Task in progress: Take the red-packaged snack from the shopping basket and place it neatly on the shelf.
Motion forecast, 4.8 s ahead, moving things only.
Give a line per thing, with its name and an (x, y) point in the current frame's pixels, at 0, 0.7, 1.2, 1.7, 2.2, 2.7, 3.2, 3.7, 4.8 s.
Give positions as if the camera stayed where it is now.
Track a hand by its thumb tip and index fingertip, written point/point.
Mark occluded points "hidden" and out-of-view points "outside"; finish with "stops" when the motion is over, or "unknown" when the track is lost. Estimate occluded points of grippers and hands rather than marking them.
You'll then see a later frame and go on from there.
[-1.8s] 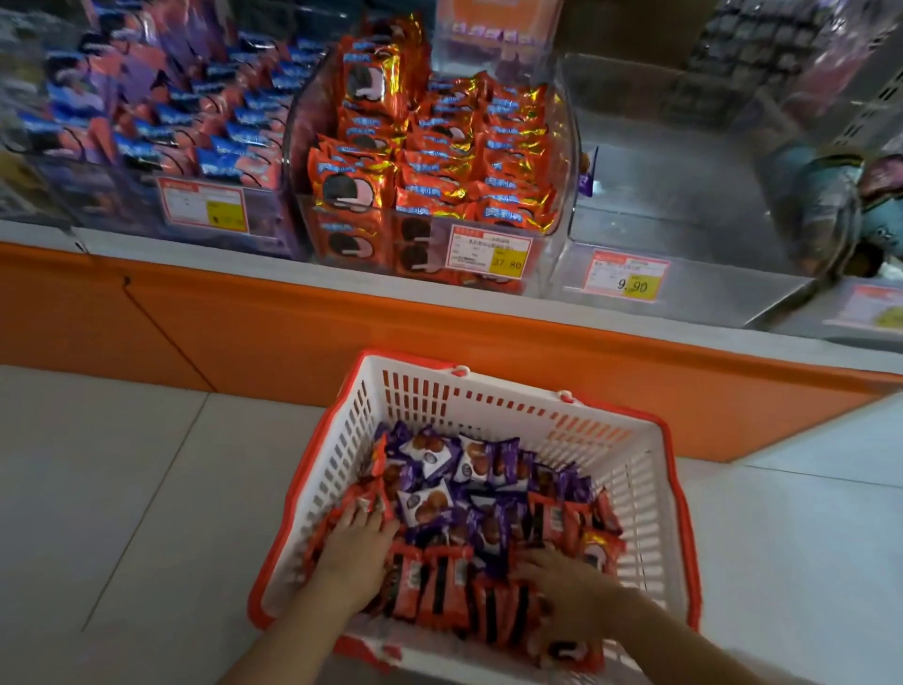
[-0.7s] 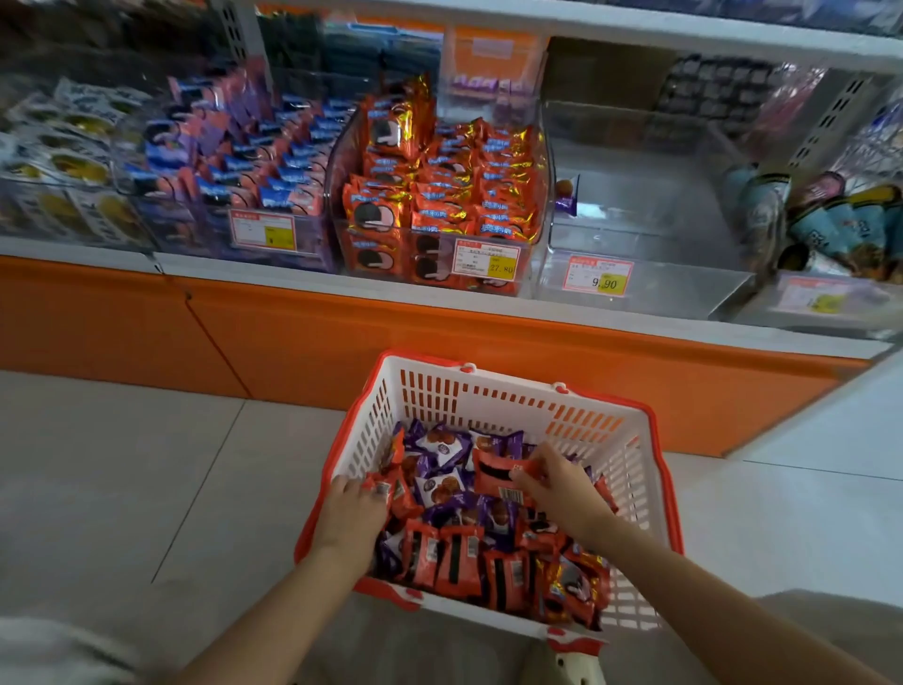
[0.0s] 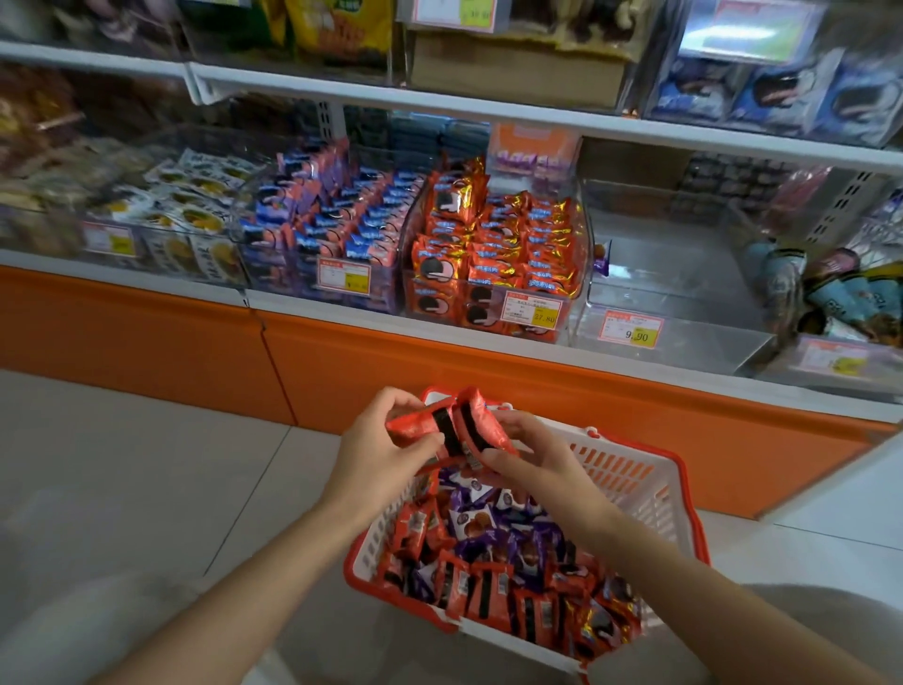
red Oreo snack packet: (480, 427) (441, 350) (416, 346) (462, 241) (457, 201) (451, 209) (449, 196) stops
red Oreo snack packet: (427, 428) (395, 360) (366, 321) (356, 262) (381, 216) (407, 226) (432, 215) (441, 218) (442, 218)
left hand: (445, 430)/(430, 408) (415, 369)/(414, 340) (376, 344)/(351, 287) (364, 262)/(350, 225) (389, 214)/(371, 192) (410, 228)/(396, 204) (422, 220)/(414, 201) (401, 272)/(407, 259) (469, 415)/(466, 406)
right hand: (481, 448)/(477, 420) (429, 372)/(438, 342) (399, 368)/(404, 328) (447, 251)/(464, 225) (457, 203)/(461, 185) (451, 213)/(452, 182) (430, 225)/(431, 204) (436, 220)/(438, 199) (573, 465)/(560, 433)

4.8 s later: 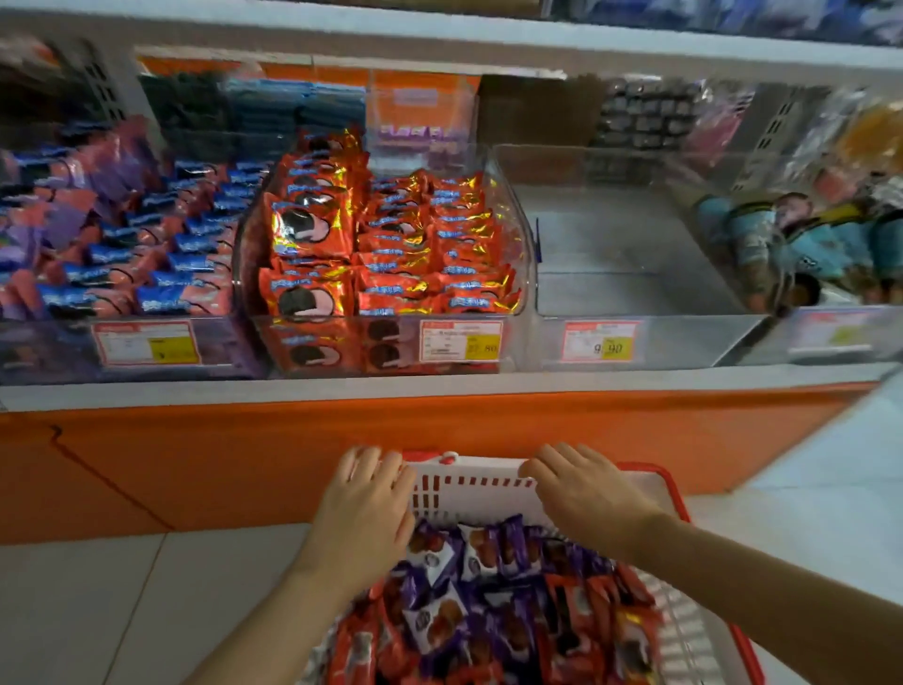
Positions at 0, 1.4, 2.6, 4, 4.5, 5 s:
red Oreo snack packet: (571, 607) (583, 558) (564, 491) (322, 243) (302, 244) (308, 245)
red Oreo snack packet: hidden (533, 559) (516, 493) (207, 352) (243, 328) (350, 260)
left hand: (405, 505)/(399, 488) (535, 565)/(534, 542) (535, 511)/(506, 460) (250, 358)/(198, 340) (264, 333)/(227, 310) (330, 288)/(312, 255)
right hand: (555, 532)/(531, 492) (587, 560)/(589, 548) (536, 504)/(538, 477) (316, 236)/(337, 197) (291, 215)/(302, 197) (357, 263)/(370, 244)

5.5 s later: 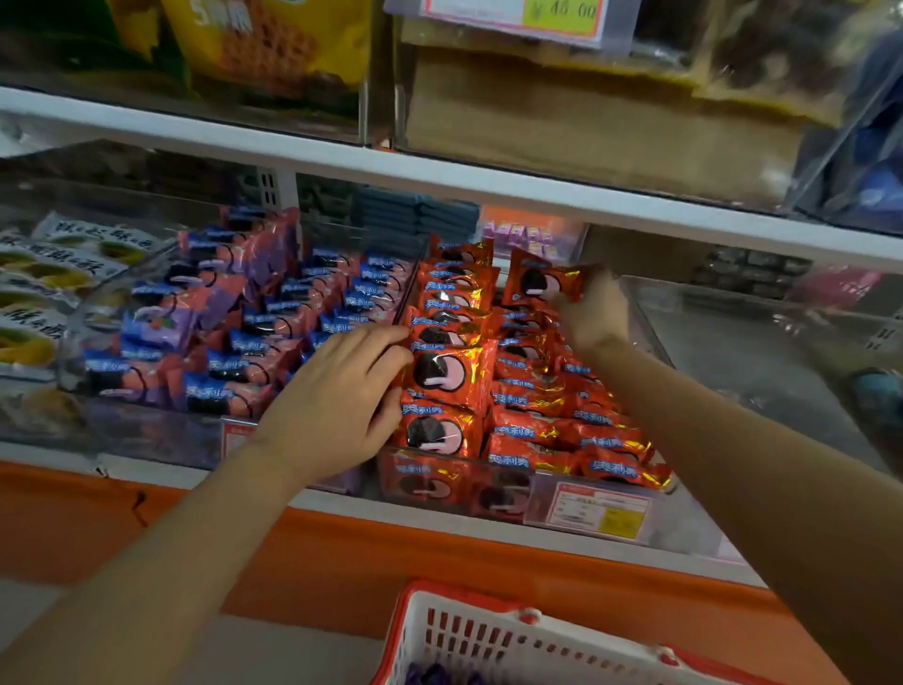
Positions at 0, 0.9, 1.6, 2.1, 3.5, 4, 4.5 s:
red Oreo snack packet: (543, 281) (520, 276) stops
left hand: (400, 385)/(402, 361) (396, 386)/(399, 368) (400, 468)/(422, 439) outside outside outside outside
right hand: (549, 279)/(564, 279) (532, 290)/(517, 276) (594, 460)/(573, 417) outside outside outside outside

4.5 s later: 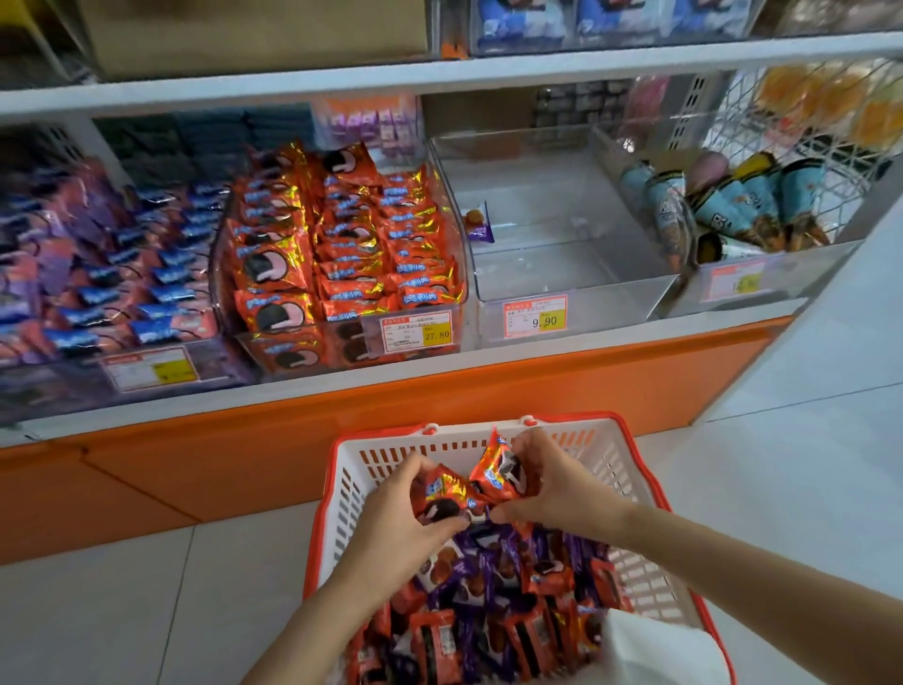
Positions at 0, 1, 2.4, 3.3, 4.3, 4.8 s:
red Oreo snack packet: (497, 469) (344, 177) stops
red Oreo snack packet: (443, 494) (205, 250) (297, 198) (338, 202) (347, 195) (347, 195)
left hand: (472, 509)/(447, 471) (232, 247)/(199, 250) (277, 237)/(268, 210) (277, 269)/(276, 247) (381, 418)/(391, 395) (386, 599)/(396, 555)
right hand: (489, 514)/(507, 458) (356, 176)/(355, 152) (306, 213)/(311, 181) (358, 205)/(331, 169) (519, 450)/(480, 414) (525, 559)/(513, 529)

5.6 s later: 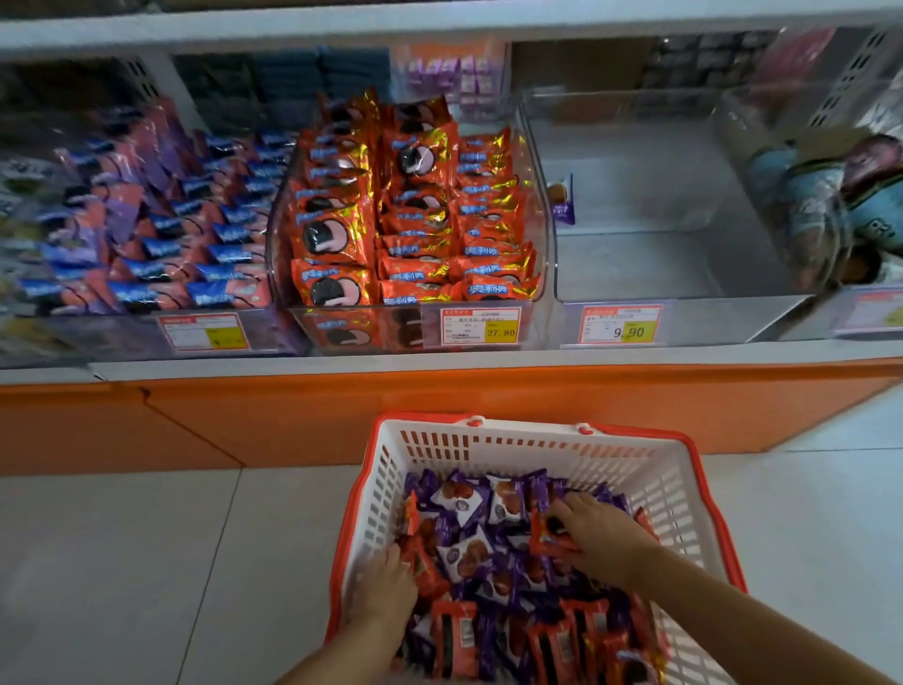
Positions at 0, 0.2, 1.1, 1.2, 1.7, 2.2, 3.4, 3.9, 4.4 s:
red Oreo snack packet: (550, 532) (542, 492) (464, 450) (470, 444) (450, 465) (465, 443) (393, 444) (369, 343) (441, 149)
red Oreo snack packet: hidden (418, 541) (389, 436) (409, 433) (413, 466) (364, 432) (321, 413) (304, 323) (324, 186)
left hand: (395, 578)/(398, 561) (401, 536)/(418, 502) (397, 457)/(389, 423) (413, 457)/(412, 426) (428, 483)/(416, 430) (387, 444)/(339, 438) (344, 425)/(306, 399) (321, 328)/(293, 289) (311, 199)/(266, 150)
right hand: (546, 545)/(539, 505) (529, 501)/(529, 456) (434, 482)/(461, 414) (435, 473)/(461, 413) (436, 483)/(428, 473) (427, 474)/(469, 407) (422, 463)/(411, 442) (384, 357)/(384, 341) (447, 150)/(469, 164)

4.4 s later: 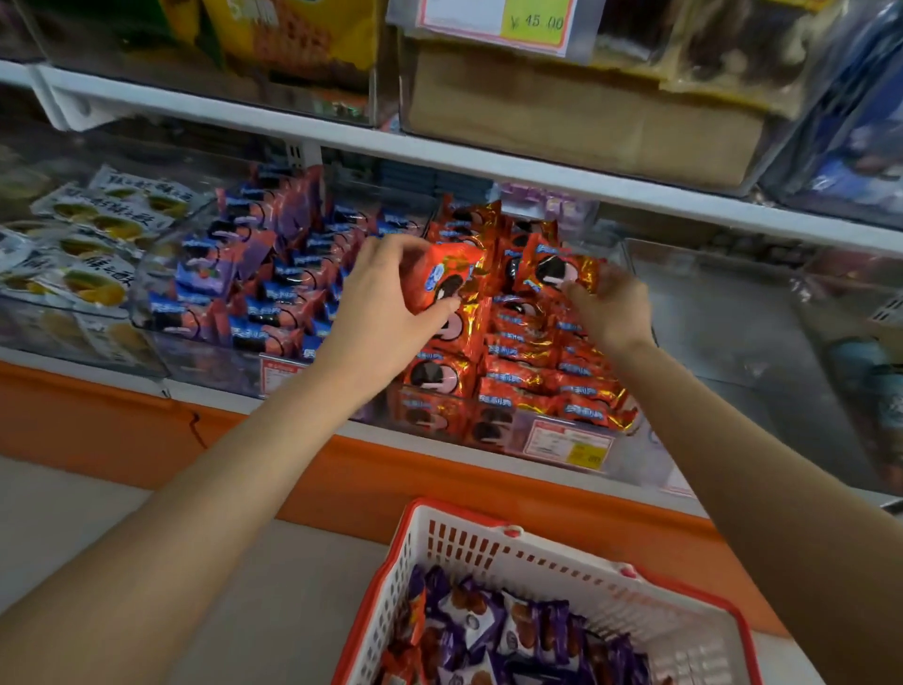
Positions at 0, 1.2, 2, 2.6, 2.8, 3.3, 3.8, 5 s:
red Oreo snack packet: (557, 270) (531, 265) (531, 265) (531, 265) (531, 265) (531, 265) hidden hidden
red Oreo snack packet: (449, 278) (502, 314) (526, 303) stops
left hand: (452, 294)/(424, 244) (512, 323)/(496, 308) (443, 361)/(460, 307) (440, 365)/(456, 308) (445, 370)/(465, 301) (499, 585)/(515, 563) outside outside
right hand: (564, 272)/(577, 287) (527, 328)/(531, 312) (537, 288)/(541, 267) (535, 336)/(524, 303) (562, 381)/(549, 351) (615, 630)/(605, 615) outside outside

